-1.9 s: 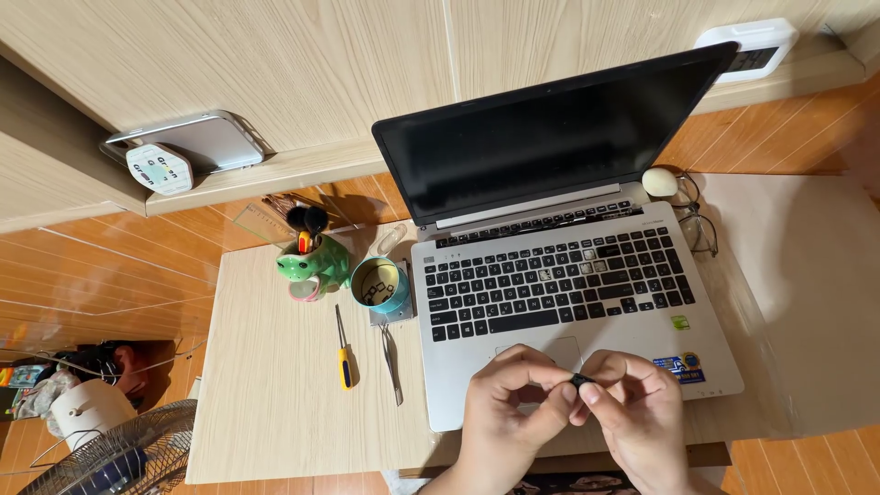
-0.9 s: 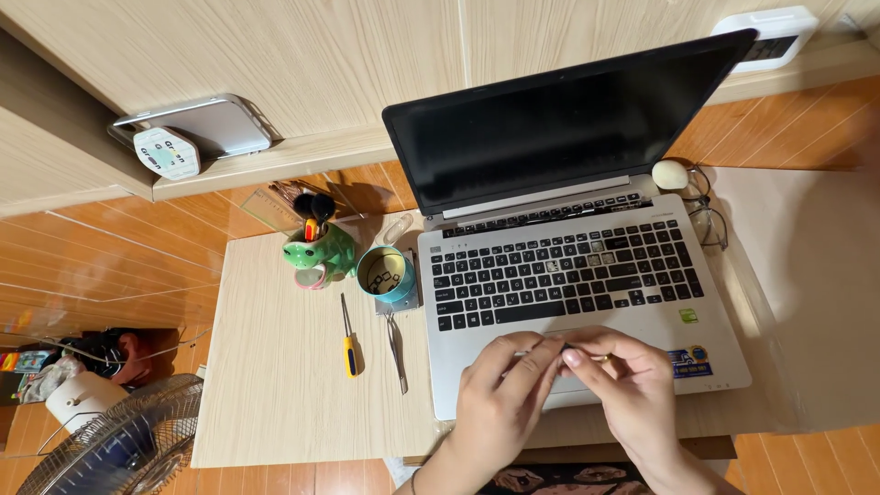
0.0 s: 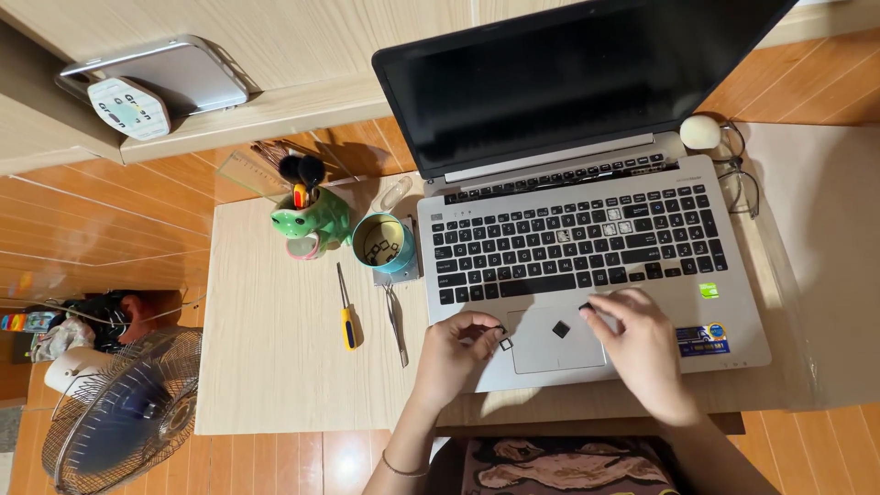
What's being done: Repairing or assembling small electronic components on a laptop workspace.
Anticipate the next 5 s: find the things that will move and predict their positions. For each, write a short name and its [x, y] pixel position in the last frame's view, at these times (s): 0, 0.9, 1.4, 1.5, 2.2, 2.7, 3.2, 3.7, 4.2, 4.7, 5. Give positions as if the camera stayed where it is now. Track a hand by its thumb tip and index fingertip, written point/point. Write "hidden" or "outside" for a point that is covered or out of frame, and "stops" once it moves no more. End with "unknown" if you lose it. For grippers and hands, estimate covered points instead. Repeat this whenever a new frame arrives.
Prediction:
black keycap: [561, 330] [547, 326] [589, 363] [591, 374] [595, 377] [600, 377] [598, 380] [597, 383] [600, 392] [597, 385] [578, 362]
small square key hinge clip: [506, 344] [536, 330] hidden hidden hidden [580, 370] [578, 372] [574, 375] hidden hidden hidden
left hand: [500, 333]/[498, 328] [533, 338]/[534, 328] [578, 375]/[577, 363] [577, 379]/[576, 367] [580, 392]/[575, 378] [577, 387]/[573, 373] [569, 387]/[573, 344] [560, 382]/[566, 363] [578, 402]/[583, 386] [584, 391]/[587, 377] [540, 363]/[541, 358]
right hand: [585, 313]/[592, 299] [554, 334]/[555, 320] [600, 368]/[598, 341] [599, 393]/[601, 356] [605, 385]/[609, 362] [607, 394]/[611, 370] [608, 396]/[614, 358] [609, 399]/[610, 367] [609, 404]/[611, 369] [604, 401]/[608, 368] [591, 373]/[593, 344]

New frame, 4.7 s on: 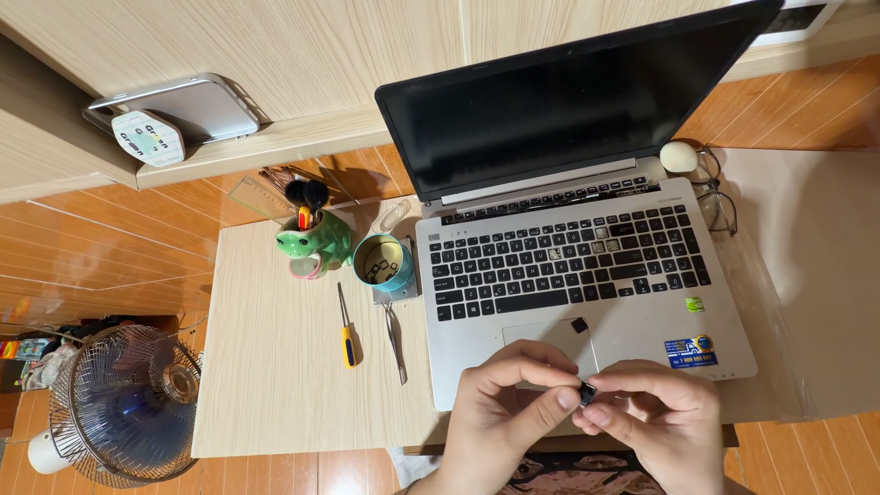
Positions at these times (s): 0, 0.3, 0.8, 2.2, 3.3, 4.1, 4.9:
teal round tin: [381, 261] [381, 261] [381, 261] [381, 261] [381, 261] [381, 261] [409, 277]
black keycap: [587, 393] [571, 376] [529, 310] [578, 317] [608, 327] [604, 320] [544, 348]
left hand: [573, 396]/[576, 383] [533, 373]/[533, 367] [443, 362]/[445, 354] [541, 458]/[560, 445] [558, 473]/[568, 462] [482, 370]/[488, 351] [400, 326]/[411, 301]
right hand: [595, 410]/[598, 378] [584, 386]/[584, 358] [536, 317]/[534, 303] [584, 329]/[585, 315] [615, 335]/[616, 325] [611, 331]/[611, 318] [552, 359]/[552, 341]

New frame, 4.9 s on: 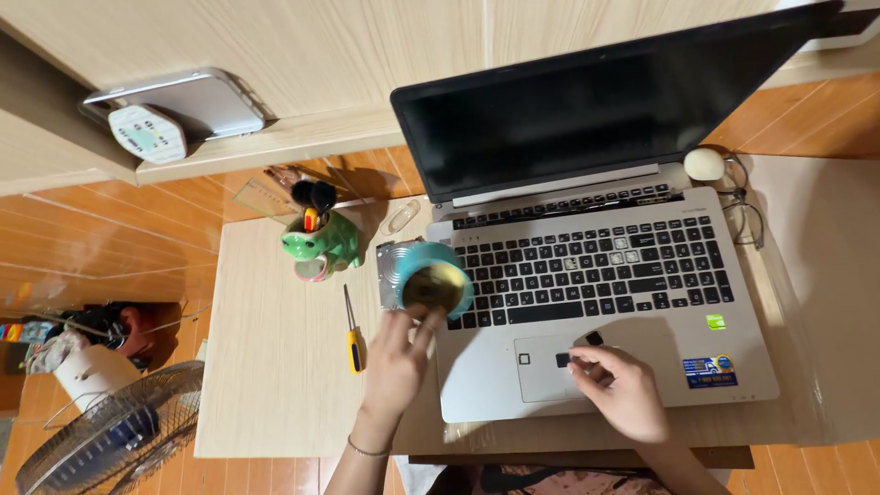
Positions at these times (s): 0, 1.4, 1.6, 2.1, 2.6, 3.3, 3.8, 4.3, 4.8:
teal round tin: [432, 282] [478, 326] stops
black keycap: [564, 359] [566, 360] [566, 357] [565, 358] [568, 361] [634, 390] [652, 407] [655, 415] [657, 432]
small square key hinge clip: hidden hidden hidden hidden hidden [560, 363] [616, 416] [633, 423] [630, 424]
left hand: [419, 331]/[432, 306] [482, 337]/[480, 342] [483, 333]/[482, 336] [487, 331]/[485, 330] [481, 326]/[481, 325] [549, 366]/[550, 356] [596, 428]/[589, 408] [619, 429]/[624, 412] [611, 471]/[629, 440]
right hand: [572, 370]/[573, 351] [570, 368]/[568, 351] [570, 365]/[570, 349] [569, 364]/[571, 349] [576, 369]/[577, 362] [637, 391]/[657, 401] [689, 417]/[645, 391] [695, 412]/[643, 395] [679, 429]/[658, 419]

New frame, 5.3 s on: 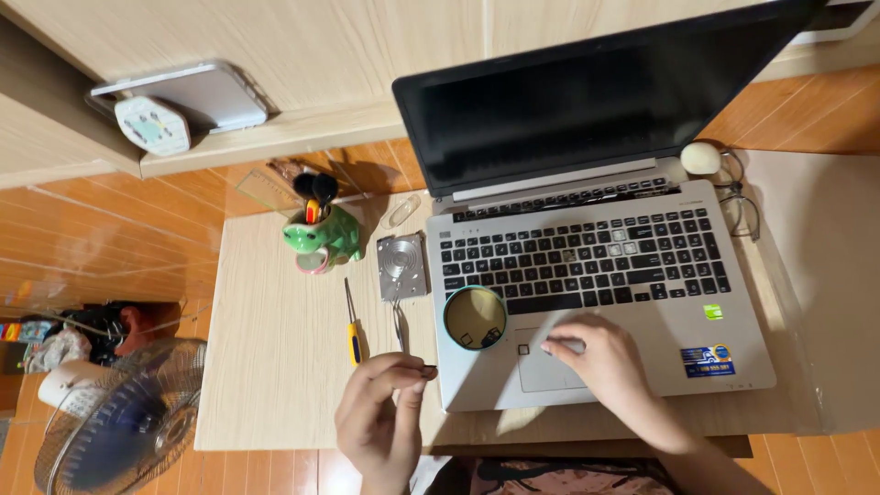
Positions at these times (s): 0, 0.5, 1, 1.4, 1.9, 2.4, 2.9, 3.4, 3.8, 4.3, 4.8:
black keycap: [600, 379] [546, 340] stops
small square key hinge clip: [430, 371] [402, 375] [422, 358] [425, 357] [424, 361] [426, 362] [426, 362] [432, 360] [472, 353] [561, 362] [597, 370]
small square key hinge frame: hidden hidden hidden hidden hidden hidden hidden hidden hidden [568, 359] [590, 365]
left hand: [424, 378]/[420, 374] [395, 381]/[391, 377] [414, 362]/[413, 357] [418, 362]/[416, 357] [418, 366]/[415, 364] [420, 367]/[416, 363] [420, 366]/[416, 365] [427, 364]/[424, 362] [462, 355]/[455, 346] [555, 374]/[542, 368] [599, 383]/[587, 359]
right hand: [547, 348]/[550, 340] [487, 306]/[471, 302] [507, 326]/[504, 314] [502, 324]/[497, 313] [501, 323]/[509, 326] [525, 342]/[530, 349] [527, 322]/[527, 327] [520, 335]/[525, 340] [507, 328]/[498, 316] [585, 375]/[578, 359] [599, 372]/[602, 353]

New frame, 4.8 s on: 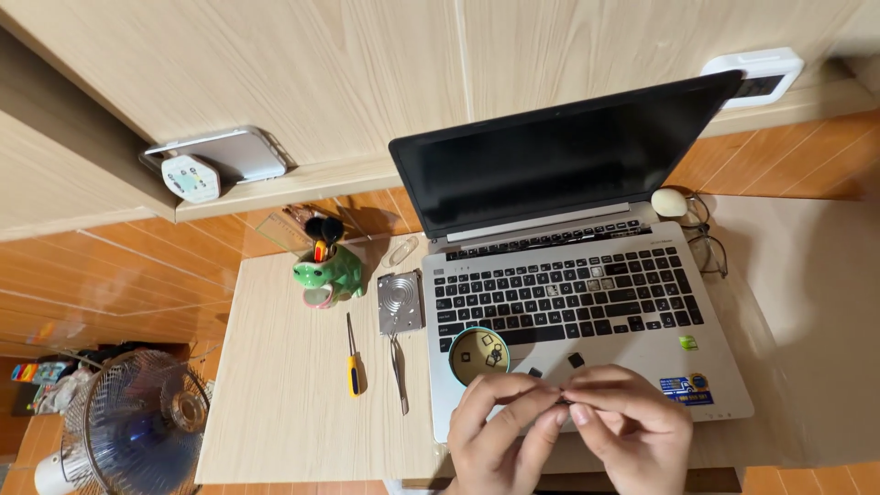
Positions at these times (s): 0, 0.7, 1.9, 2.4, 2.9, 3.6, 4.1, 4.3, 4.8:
small square key hinge clip: [561, 399] [556, 404] [563, 436] [586, 441] [583, 441] [582, 439] [574, 430] stops
small square key hinge frame: [567, 399] [561, 405] [596, 431] [591, 441] [587, 442] [584, 440] [577, 431] stops
left hand: [564, 412]/[550, 388] [553, 407]/[549, 405] [553, 438]/[554, 433] [573, 452]/[569, 447] [570, 444]/[568, 443] [569, 446]/[567, 445] [568, 445]/[559, 440] [570, 445]/[560, 436] [572, 441]/[560, 431]
right hand: [576, 406]/[577, 387] [573, 417]/[575, 385] [613, 449]/[598, 420] [607, 464]/[596, 427] [602, 465]/[590, 427] [597, 464]/[584, 425] [591, 452]/[589, 426] [592, 450]/[593, 429] [589, 443]/[592, 427]

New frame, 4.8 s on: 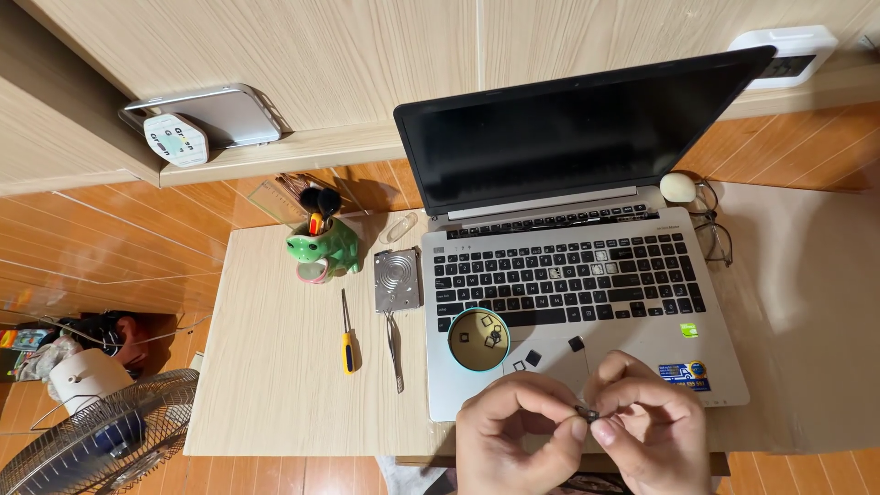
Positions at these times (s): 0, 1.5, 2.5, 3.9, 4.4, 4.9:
small square key hinge clip: [586, 412] [601, 419] [602, 430] [583, 393] [570, 389] [568, 374]
small square key hinge frame: [588, 414] [604, 419] [605, 432] [586, 393] [571, 389] [569, 374]
left hand: [581, 429]/[569, 418] [574, 424]/[551, 425] [594, 432]/[565, 432] [565, 400]/[575, 389] [560, 394]/[563, 394] [564, 384]/[563, 384]
right hand: [595, 429]/[598, 413] [611, 425]/[621, 421] [603, 431]/[628, 440] [593, 406]/[603, 407] [580, 400]/[580, 388] [576, 384]/[583, 373]

